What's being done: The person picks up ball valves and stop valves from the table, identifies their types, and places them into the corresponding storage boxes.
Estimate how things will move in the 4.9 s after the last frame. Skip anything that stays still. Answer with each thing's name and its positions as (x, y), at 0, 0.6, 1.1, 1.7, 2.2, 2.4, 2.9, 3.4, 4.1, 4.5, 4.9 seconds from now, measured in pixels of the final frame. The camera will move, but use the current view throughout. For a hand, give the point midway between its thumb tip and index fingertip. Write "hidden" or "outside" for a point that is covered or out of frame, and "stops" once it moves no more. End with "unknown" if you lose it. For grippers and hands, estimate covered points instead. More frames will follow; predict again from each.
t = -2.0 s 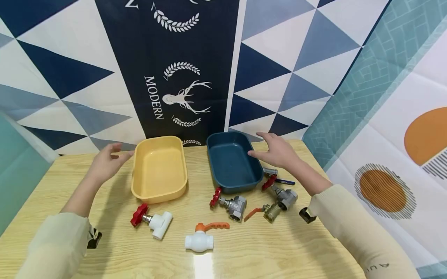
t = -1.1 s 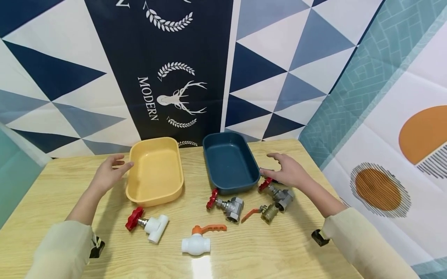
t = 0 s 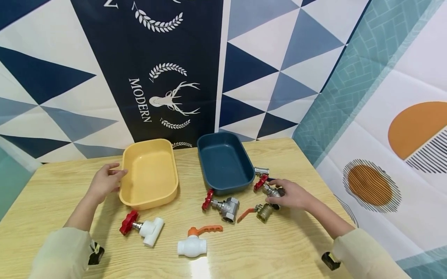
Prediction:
steel stop valve with red handwheel: (270, 191) (271, 190) (270, 191) (270, 190) (275, 188) (276, 184) (273, 176) (270, 172) (253, 165) (241, 162) (233, 163)
right hand: (275, 190) (275, 192) (275, 193) (275, 193) (280, 190) (281, 188) (280, 180) (275, 174) (258, 168) (246, 165) (238, 166)

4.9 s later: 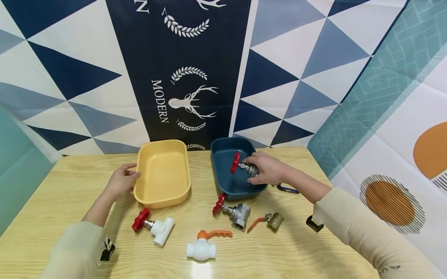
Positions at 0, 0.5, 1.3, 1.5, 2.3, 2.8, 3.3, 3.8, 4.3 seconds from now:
steel stop valve with red handwheel: (248, 168) (239, 165) (223, 161) (219, 160) (206, 156) (197, 156) (190, 155) (183, 156) (178, 154)
right hand: (252, 171) (243, 169) (228, 164) (224, 164) (211, 159) (202, 159) (195, 158) (189, 159) (184, 158)

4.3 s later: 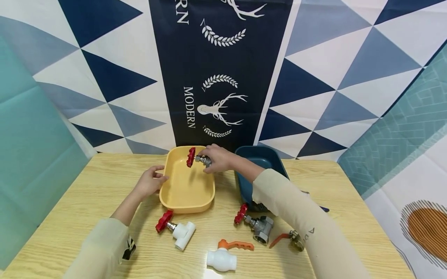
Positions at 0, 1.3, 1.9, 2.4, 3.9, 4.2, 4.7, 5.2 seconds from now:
steel stop valve with red handwheel: (203, 160) (193, 162) stops
right hand: (209, 164) (199, 165) stops

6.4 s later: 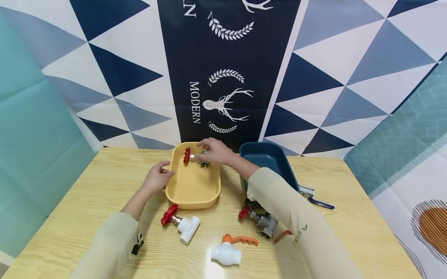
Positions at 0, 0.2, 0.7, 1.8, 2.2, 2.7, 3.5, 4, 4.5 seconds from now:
right hand: (203, 151) (206, 152) (215, 152) (235, 168) (242, 177) (252, 187) (264, 200) (273, 209) (277, 216)

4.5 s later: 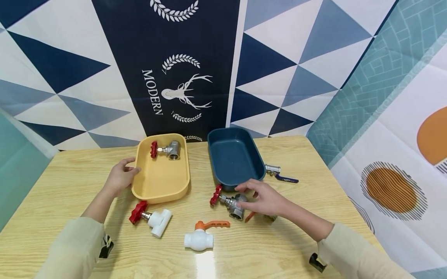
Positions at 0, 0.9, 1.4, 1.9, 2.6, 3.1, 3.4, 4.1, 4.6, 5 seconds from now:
steel stop valve with red handwheel: (230, 203) (230, 203) (230, 203) (230, 202) (230, 203) (231, 205) (229, 206) (227, 204) (224, 204) (221, 201)
right hand: (243, 198) (240, 203) (234, 205) (232, 206) (233, 206) (233, 209) (231, 210) (228, 208) (226, 208) (223, 206)

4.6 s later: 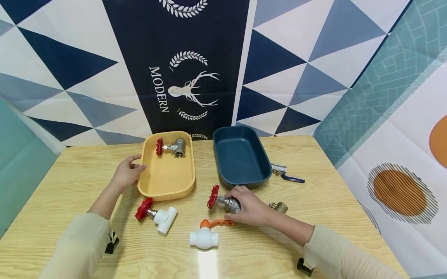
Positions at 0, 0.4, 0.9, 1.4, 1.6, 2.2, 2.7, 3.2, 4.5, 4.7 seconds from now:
steel stop valve with red handwheel: (230, 203) (227, 200) (226, 197) (223, 192) (223, 190) (220, 186) (219, 182) (218, 178) (213, 169) (212, 169)
right hand: (232, 207) (229, 205) (227, 203) (225, 197) (225, 195) (222, 190) (220, 187) (219, 182) (216, 173) (215, 172)

